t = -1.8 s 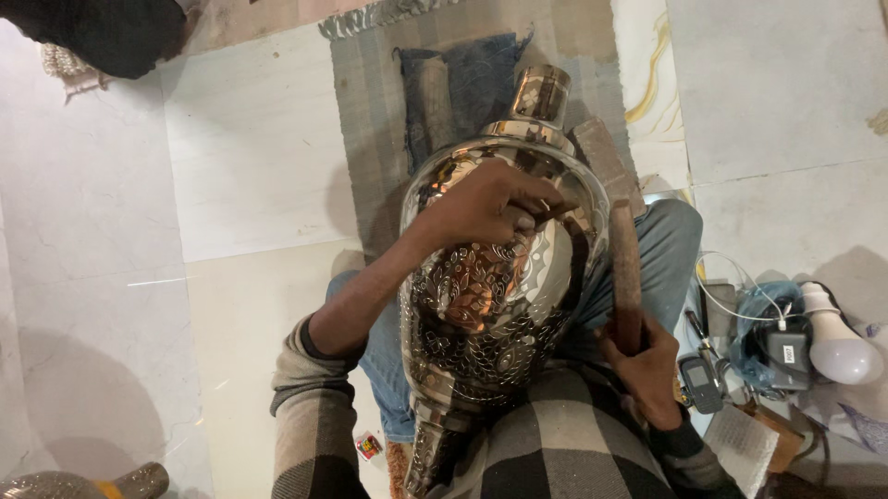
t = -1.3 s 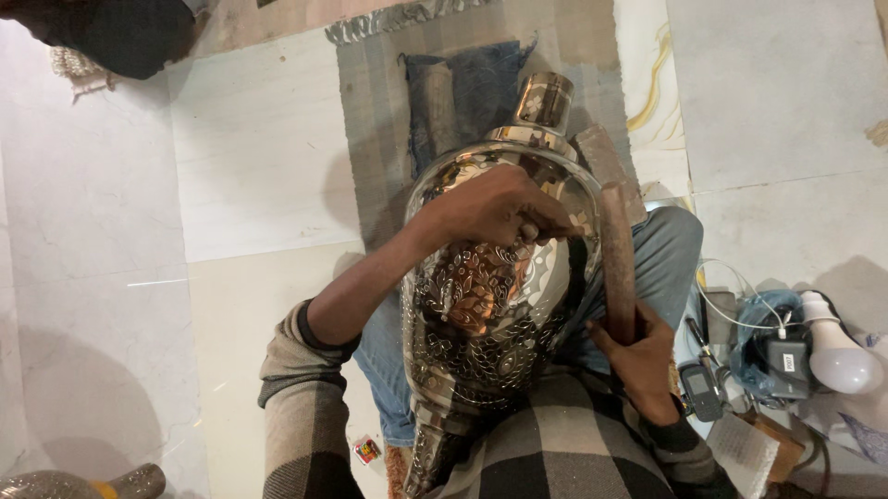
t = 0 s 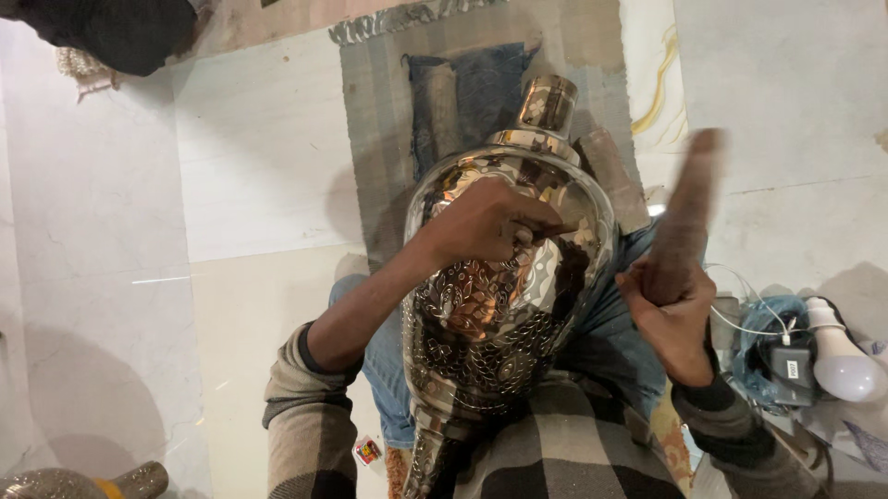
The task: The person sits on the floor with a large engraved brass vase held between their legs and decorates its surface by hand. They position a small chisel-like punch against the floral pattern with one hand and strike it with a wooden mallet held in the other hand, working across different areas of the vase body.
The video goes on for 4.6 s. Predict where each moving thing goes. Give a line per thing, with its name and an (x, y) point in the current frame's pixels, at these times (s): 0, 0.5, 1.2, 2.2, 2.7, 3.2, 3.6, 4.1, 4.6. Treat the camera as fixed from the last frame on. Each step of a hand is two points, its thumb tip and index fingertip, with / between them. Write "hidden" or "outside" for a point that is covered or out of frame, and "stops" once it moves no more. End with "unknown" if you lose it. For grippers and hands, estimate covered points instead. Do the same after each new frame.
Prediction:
wooden mallet stick: (684, 222) (583, 209) (538, 161) (620, 161) (613, 297) (609, 285) (680, 297) (644, 270) (691, 264)
small metal punch: (555, 230) (538, 226) (490, 209) (535, 212) (551, 204) (562, 229) (566, 238) (561, 235) (555, 228)
left hand: (524, 239)/(564, 223) (520, 235)/(549, 225) (489, 229)/(487, 192) (513, 230)/(533, 210) (524, 222)/(560, 195) (529, 231)/(570, 221) (534, 233)/(575, 231) (529, 234)/(572, 229) (520, 233)/(564, 222)
right hand: (627, 283)/(639, 265) (611, 274)/(624, 249) (634, 204)/(620, 169) (623, 254)/(633, 223) (600, 358)/(617, 343) (589, 347)/(602, 332) (618, 325)/(629, 325) (634, 325)/(644, 313) (637, 311)/(650, 309)

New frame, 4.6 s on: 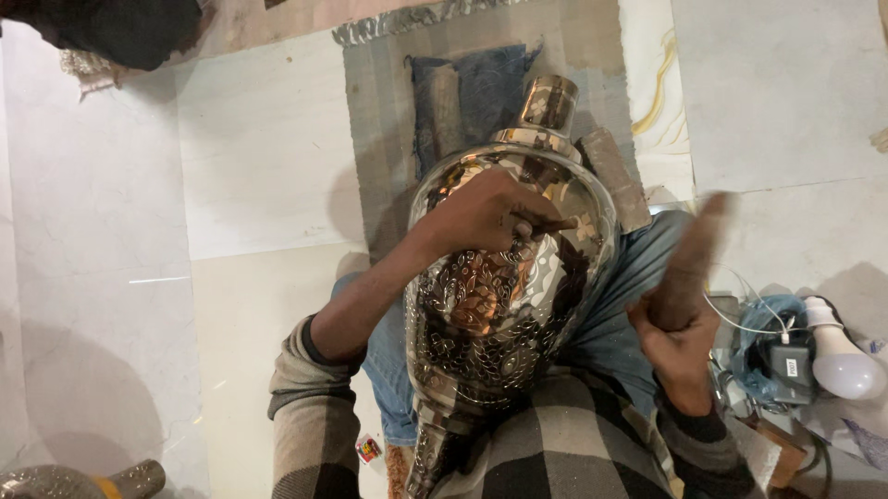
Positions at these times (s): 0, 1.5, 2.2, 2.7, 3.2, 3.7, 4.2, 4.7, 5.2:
wooden mallet stick: (691, 263) (520, 93) (502, 164) (517, 157) (612, 236) (661, 288) (616, 218) (488, 119) (540, 146)
small metal punch: (556, 226) (491, 195) (483, 208) (512, 199) (543, 214) (533, 184) (484, 184) (489, 183) (522, 186)
left hand: (521, 232)/(565, 220) (493, 222)/(500, 185) (492, 229)/(487, 197) (499, 223)/(516, 190) (515, 225)/(540, 214) (524, 206)/(543, 176) (490, 212)/(486, 168) (484, 203)/(484, 168) (511, 206)/(529, 168)
right hand: (637, 310)/(650, 308) (584, 171)/(588, 149) (569, 168)/(546, 135) (602, 183)/(589, 159) (637, 299)/(649, 273) (624, 347)/(636, 306) (613, 294)/(623, 269) (593, 161)/(573, 125) (626, 182)/(622, 151)

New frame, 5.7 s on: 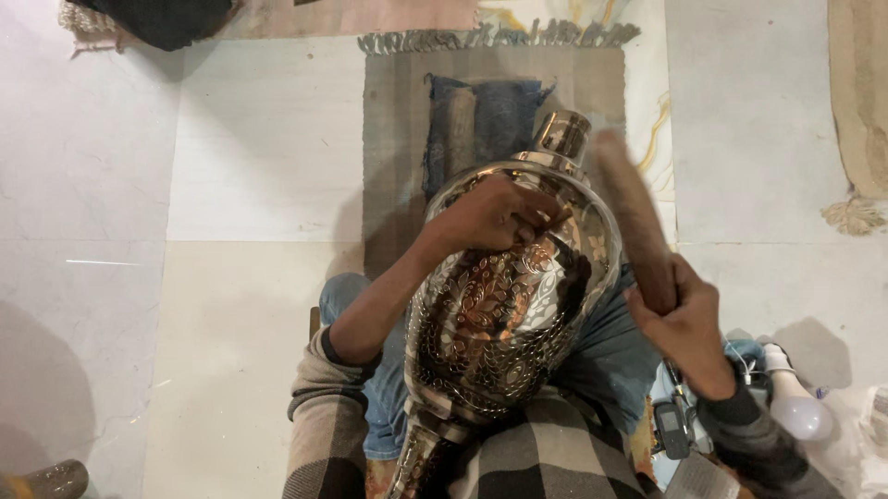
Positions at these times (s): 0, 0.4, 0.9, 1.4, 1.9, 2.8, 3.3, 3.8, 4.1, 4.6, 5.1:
wooden mallet stick: (637, 225) (616, 296) (681, 334) (658, 275) (561, 125) (473, 160) (559, 94) (657, 343) (658, 321) (730, 275) (672, 277)
small metal punch: (552, 223) (561, 230) (567, 249) (560, 236) (530, 197) (493, 207) (463, 202) (534, 197) (551, 219) (575, 240) (582, 249)
left hand: (524, 240)/(560, 216) (533, 239)/(573, 225) (541, 244)/(577, 248) (537, 235)/(573, 224) (515, 231)/(529, 184) (498, 235)/(495, 204) (483, 215)/(468, 191) (523, 221)/(543, 183) (525, 234)/(562, 210) (536, 242)/(585, 230) (542, 244)/(585, 244)
right hand: (630, 293)/(642, 271) (597, 366)/(609, 348) (618, 367)/(634, 357) (639, 334)/(655, 319) (625, 196)/(632, 168) (554, 183)/(547, 159) (583, 173)/(612, 152) (625, 365)/(625, 355) (615, 367)/(624, 354) (641, 341)/(656, 328) (631, 350)/(654, 338)

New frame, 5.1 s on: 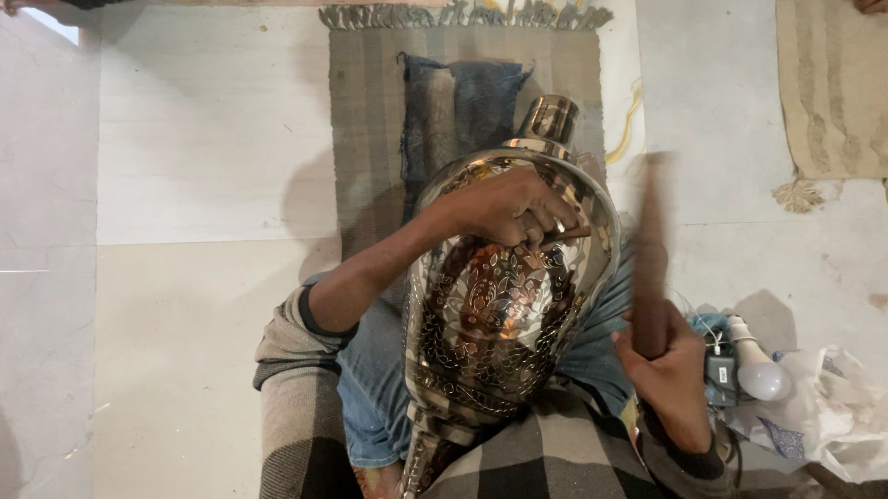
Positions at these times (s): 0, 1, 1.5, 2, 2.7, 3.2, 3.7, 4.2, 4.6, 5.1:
wooden mallet stick: (651, 259) (609, 317) (655, 358) (632, 305) (626, 334) (654, 346) (605, 286) (605, 252) (592, 308) (585, 289)
small metal punch: (568, 236) (560, 266) (556, 262) (566, 261) (563, 273) (559, 266) (535, 237) (493, 210) (383, 228) (506, 211)
left hand: (527, 232)/(571, 231) (525, 250)/(555, 271) (517, 255)/(554, 268) (534, 257)/(582, 263) (530, 255)/(557, 283) (519, 252)/(561, 266) (510, 240)/(543, 230) (479, 219)/(505, 209) (395, 242)/(388, 218) (517, 237)/(518, 208)
right hand: (615, 332)/(635, 318) (606, 357)/(628, 349) (612, 356)/(633, 344) (584, 362)/(598, 347) (602, 353)/(617, 344) (611, 346)/(620, 350) (622, 339)/(633, 331) (627, 313)/(638, 293) (562, 356)/(560, 352) (558, 340)/(570, 323)

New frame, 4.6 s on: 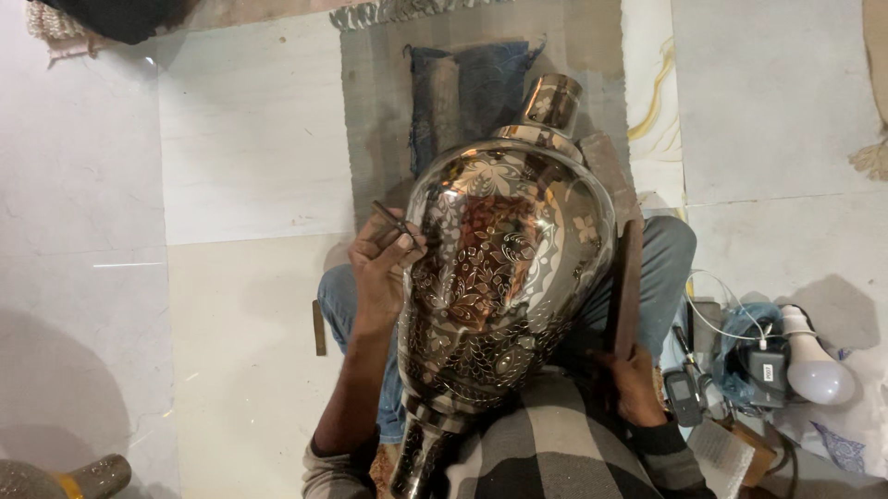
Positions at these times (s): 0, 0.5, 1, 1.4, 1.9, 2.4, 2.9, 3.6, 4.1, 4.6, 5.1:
wooden mallet stick: (627, 295) (616, 275) (570, 253) (525, 210) (565, 168) (586, 256) (610, 298) (598, 289) (573, 229) (525, 182) (563, 182)
small metal punch: (395, 222) (507, 201) (500, 241) (500, 255) (514, 244) (539, 255) (555, 275) (553, 274) (530, 249) (501, 246) (462, 235)
left hand: (408, 235)/(401, 212) (520, 227)/(520, 197) (496, 254)/(502, 229) (493, 257)/(497, 236) (500, 264)/(519, 233) (505, 260)/(554, 246) (525, 270)/(571, 275) (511, 267)/(566, 269) (501, 265)/(539, 232) (500, 270)/(503, 238) (489, 246)/(482, 230)
right hand: (593, 345)/(591, 341) (585, 329)/(600, 311) (580, 306)/(599, 271) (593, 267)/(583, 198) (635, 249)/(622, 175) (621, 323)/(646, 265) (583, 352)/(626, 316) (593, 344)/(630, 310) (628, 286)/(636, 221) (622, 238)/(575, 166) (602, 253)/(610, 187)

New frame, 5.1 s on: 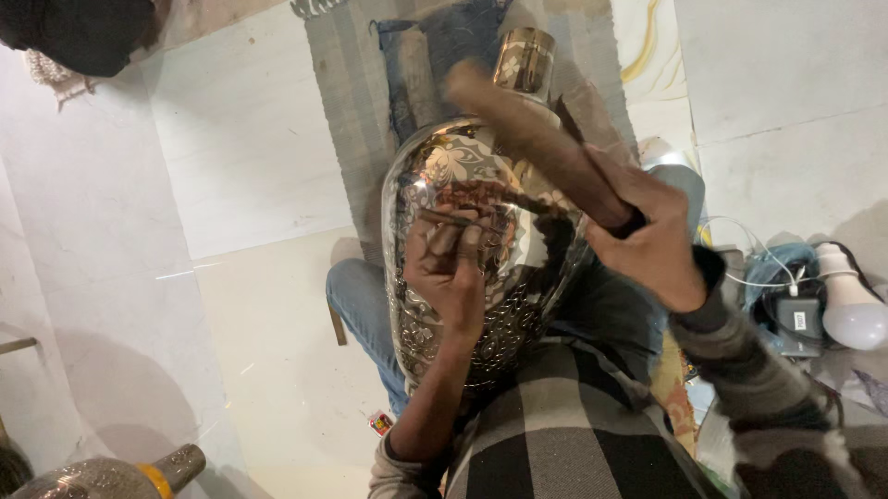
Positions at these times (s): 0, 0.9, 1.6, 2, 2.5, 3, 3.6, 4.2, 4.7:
wooden mallet stick: (545, 147) (491, 153) (520, 152) (545, 126) (561, 186) (615, 181) (586, 240) (591, 249) (649, 155)
small metal punch: (447, 219) (490, 203) (497, 196) (515, 191) (520, 215) (525, 215) (533, 202) (532, 221) (523, 199)
left hand: (477, 225)/(466, 211) (486, 211)/(487, 193) (495, 216)/(500, 195) (496, 226)/(518, 187) (498, 233)/(529, 195) (495, 232)/(528, 208) (501, 212)/(541, 188) (513, 210)/(560, 213) (494, 224)/(525, 184)
right hand: (598, 216)/(595, 145) (607, 207)/(562, 132) (611, 186)/(567, 108) (611, 201)/(596, 117) (626, 245)/(625, 169) (619, 268)/(628, 200) (587, 308)/(608, 255) (610, 307)/(646, 266) (623, 249)/(646, 172)

